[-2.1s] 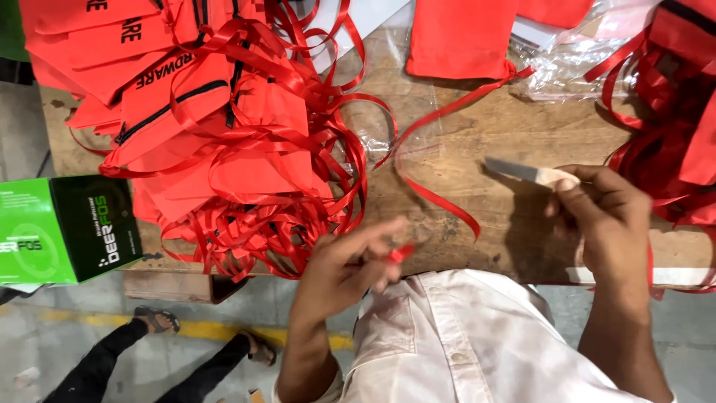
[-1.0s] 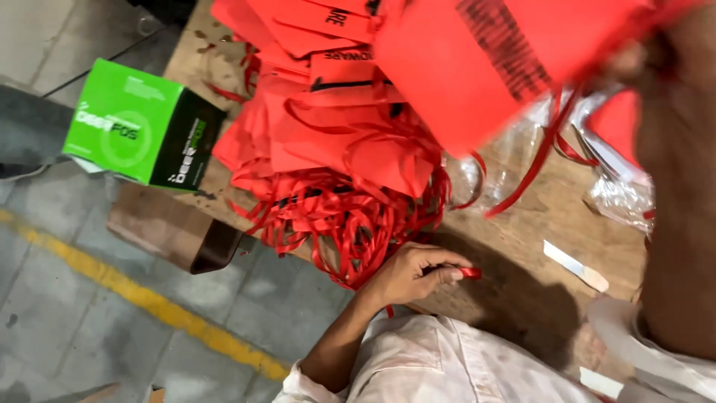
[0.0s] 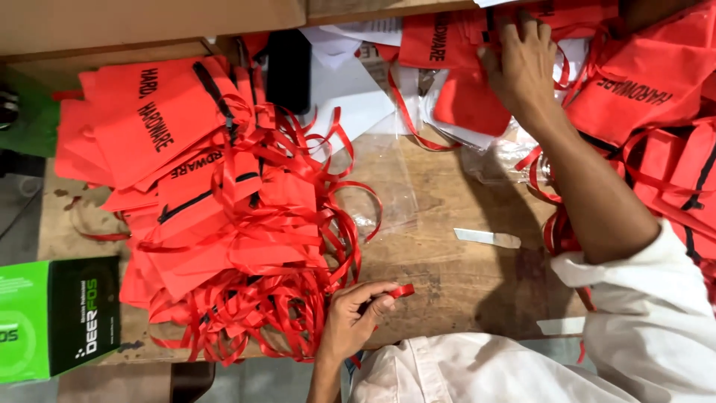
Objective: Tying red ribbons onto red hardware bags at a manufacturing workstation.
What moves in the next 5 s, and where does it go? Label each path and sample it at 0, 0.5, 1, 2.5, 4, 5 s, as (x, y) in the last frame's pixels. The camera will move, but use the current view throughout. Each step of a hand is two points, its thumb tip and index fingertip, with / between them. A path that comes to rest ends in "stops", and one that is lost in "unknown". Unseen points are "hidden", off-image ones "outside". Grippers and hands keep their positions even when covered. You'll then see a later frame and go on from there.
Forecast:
red HARDWARE zipper bag: (559, 17) (553, 23) (404, 182) (390, 214) (393, 214) (402, 216)
long red satin ribbon: (401, 291) (398, 289) (401, 292) (448, 282) (427, 280) (430, 275)
left hand: (390, 298)/(393, 285) (387, 296)/(391, 281) (392, 302)/(394, 291) (431, 275)/(432, 255) (410, 293)/(409, 282) (415, 280)/(396, 253)
right hand: (487, 56)/(500, 26) (505, 40)/(500, 34) (469, 131)/(460, 137) (465, 276)/(457, 271) (427, 285)/(419, 276) (434, 253)/(430, 249)

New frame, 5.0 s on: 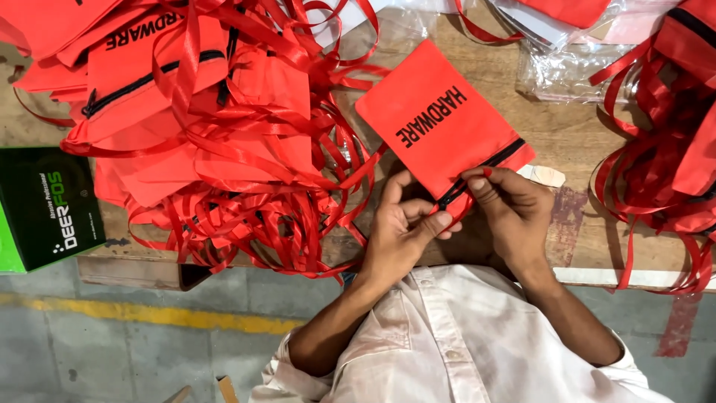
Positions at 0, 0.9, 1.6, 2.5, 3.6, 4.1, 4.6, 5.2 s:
red HARDWARE zipper bag: (443, 125) (453, 140) (447, 108) (454, 108) (453, 116) (447, 123) (446, 106) (446, 111)
long red satin ribbon: (464, 207) (458, 233) (462, 238) (468, 249) (465, 255) (439, 253) (443, 228) (449, 244)
left hand: (445, 213)/(426, 173) (461, 235)/(472, 217) (450, 193)/(456, 187) (460, 196)/(467, 185) (457, 206)/(467, 195) (467, 212)/(469, 201) (467, 203)/(471, 191) (458, 200)/(467, 183)
right hand: (475, 179)/(470, 173) (488, 179)/(481, 174) (524, 211)/(507, 227) (483, 219)/(469, 239) (482, 225)/(474, 235) (472, 225)/(468, 228) (489, 215)/(488, 201) (476, 209)/(465, 204)

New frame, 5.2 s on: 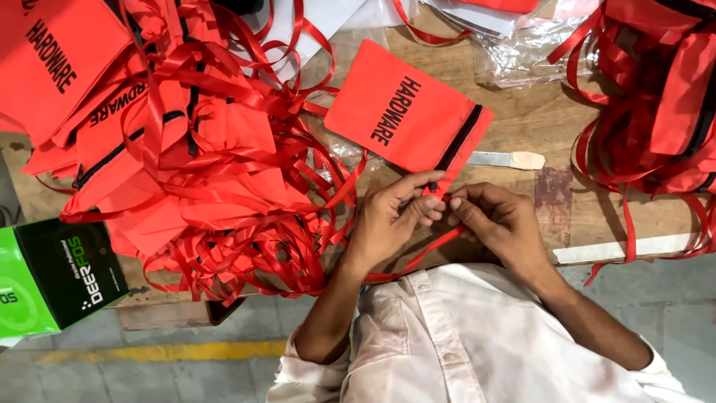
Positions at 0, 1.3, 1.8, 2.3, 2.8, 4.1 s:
left hand: (436, 198)/(444, 179) (427, 204)/(427, 191) (428, 206)/(426, 185) (427, 202)/(425, 186) (431, 205)/(425, 188) (421, 197)/(423, 187)
right hand: (460, 203)/(450, 199) (450, 221)/(452, 209) (456, 217)/(456, 205) (453, 216)/(453, 202) (450, 209)/(455, 200) (447, 210)/(443, 194)

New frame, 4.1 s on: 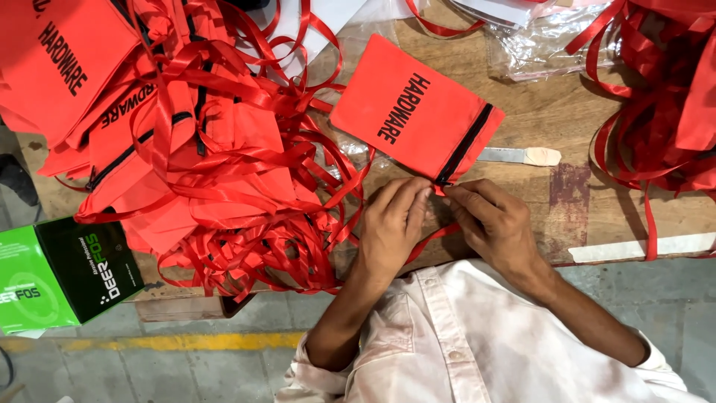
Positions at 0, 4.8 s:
red HARDWARE zipper bag: (416, 112) (381, 267)
left hand: (426, 193)/(428, 182) (380, 247)/(380, 225)

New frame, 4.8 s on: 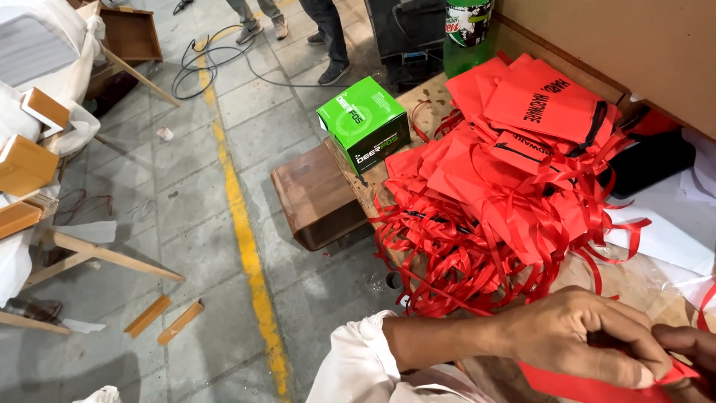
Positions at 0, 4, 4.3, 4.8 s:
red HARDWARE zipper bag: (593, 381) (597, 394) (587, 399) (594, 402)
left hand: (633, 377)/(634, 371) (636, 364)/(659, 347) (628, 369)/(665, 355) (639, 376)/(649, 353)

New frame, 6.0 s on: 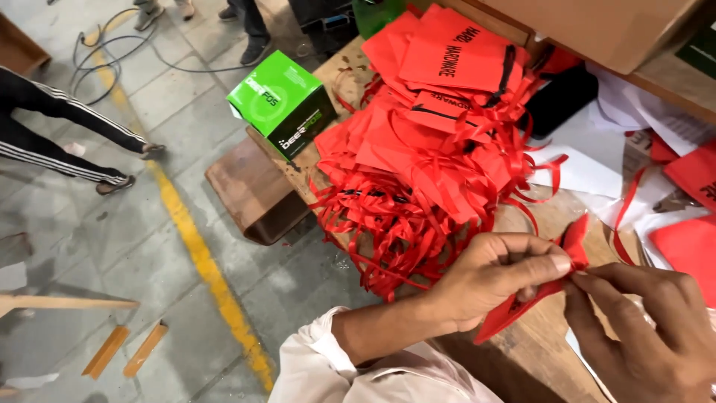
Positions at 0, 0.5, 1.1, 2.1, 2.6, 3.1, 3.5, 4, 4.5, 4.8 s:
small knife with taped handle: hidden hidden (584, 368) (584, 368) (584, 368) (584, 368) (584, 368) (582, 398) (492, 371) (511, 367)
red HARDWARE zipper bag: (535, 285) (545, 290) (532, 297) (566, 292) (585, 287) (586, 217) (582, 229) stops
long red satin ribbon: (576, 269) (574, 275) (569, 284) (594, 303) (606, 308) (559, 331) (575, 332) (615, 351) (559, 341) (522, 326)
left hand: (559, 269)/(566, 275) (560, 287)/(561, 278) (557, 285)/(564, 283) (562, 294)/(566, 295) (555, 322)/(555, 313) (515, 385)/(524, 371) (508, 376)/(545, 389) outside/(585, 402) (582, 343)/(585, 344) (516, 328)/(518, 322)
right hand: (577, 283)/(587, 275) (577, 281)/(590, 272) (619, 301)/(620, 293) (635, 305)/(634, 311) (655, 311)/(656, 285) (619, 290)/(624, 243) (653, 381)/(661, 362) outside (506, 384)/(506, 370) (522, 383)/(511, 373)

